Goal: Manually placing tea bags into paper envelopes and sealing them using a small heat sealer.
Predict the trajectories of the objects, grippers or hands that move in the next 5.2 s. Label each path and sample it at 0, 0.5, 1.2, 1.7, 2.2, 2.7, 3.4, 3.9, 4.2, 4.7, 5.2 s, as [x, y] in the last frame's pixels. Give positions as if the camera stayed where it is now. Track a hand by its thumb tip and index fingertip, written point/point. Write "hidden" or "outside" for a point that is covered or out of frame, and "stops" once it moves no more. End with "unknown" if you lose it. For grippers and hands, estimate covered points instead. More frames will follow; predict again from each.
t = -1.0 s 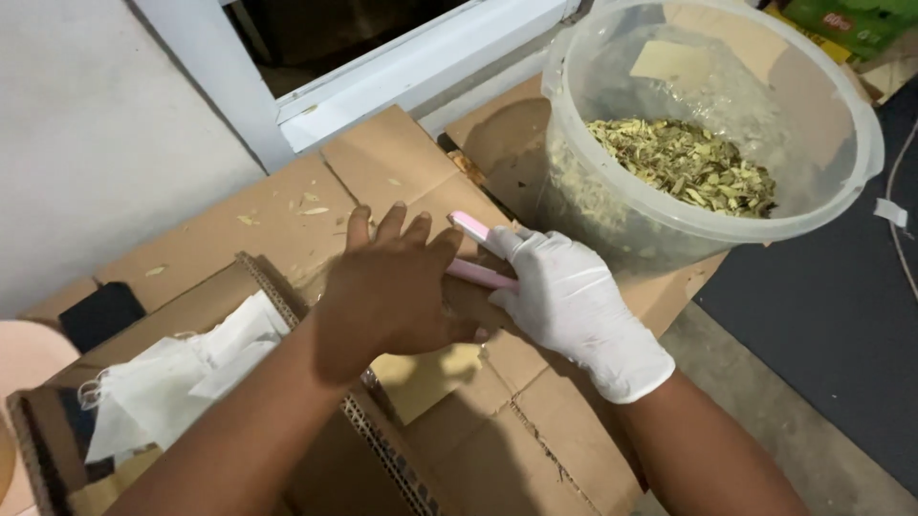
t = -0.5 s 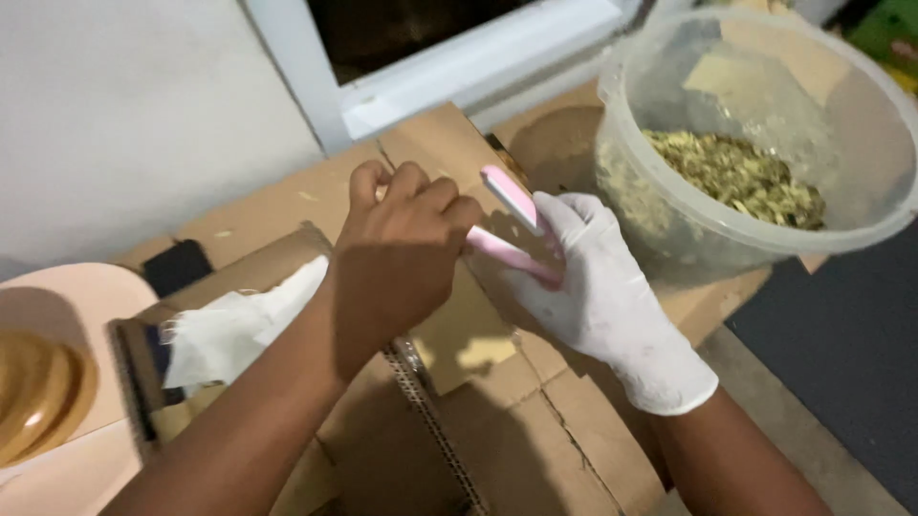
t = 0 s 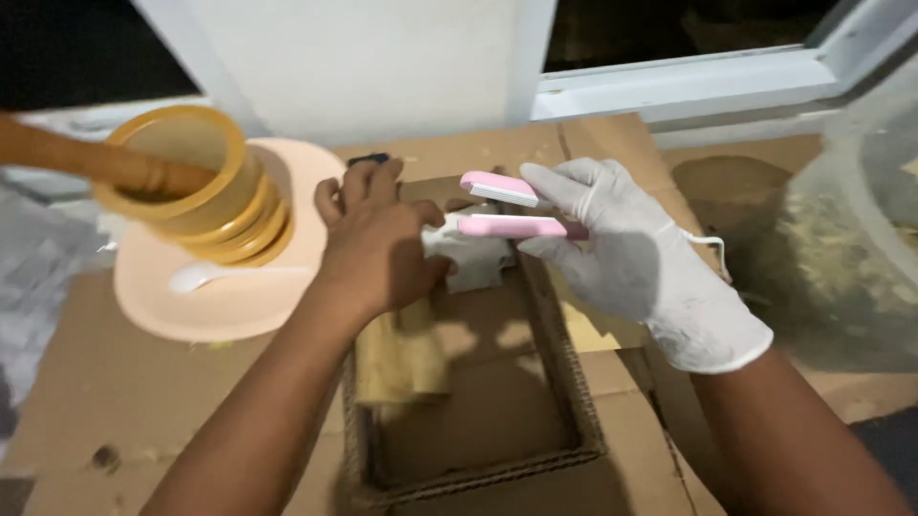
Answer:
pink mini heat sealer: [519, 209] [489, 233] [480, 242] [476, 248] [473, 251] [474, 250] [471, 254] stops
white tea bag: [473, 262] [463, 267] [456, 267] [453, 273] [451, 277] [453, 280] [453, 281] [442, 270] [445, 271] [447, 275] [449, 278]
left hand: [454, 277]/[445, 224] [436, 251]/[443, 259] [433, 268]/[432, 265] [428, 273]/[428, 266] [422, 273]/[430, 269] [426, 278]/[431, 273] [433, 285]/[429, 281] [450, 302]/[438, 258] [452, 286]/[451, 258] [458, 285]/[451, 259] [460, 286]/[449, 258]
right hand: [542, 229]/[508, 196] [508, 253]/[488, 205] [497, 258]/[472, 213] [498, 265]/[470, 216] [495, 266]/[466, 220] [504, 267]/[468, 218] [490, 268]/[463, 225] [497, 266]/[467, 231] [485, 268]/[463, 229] [485, 270]/[471, 230] [484, 268]/[466, 239]

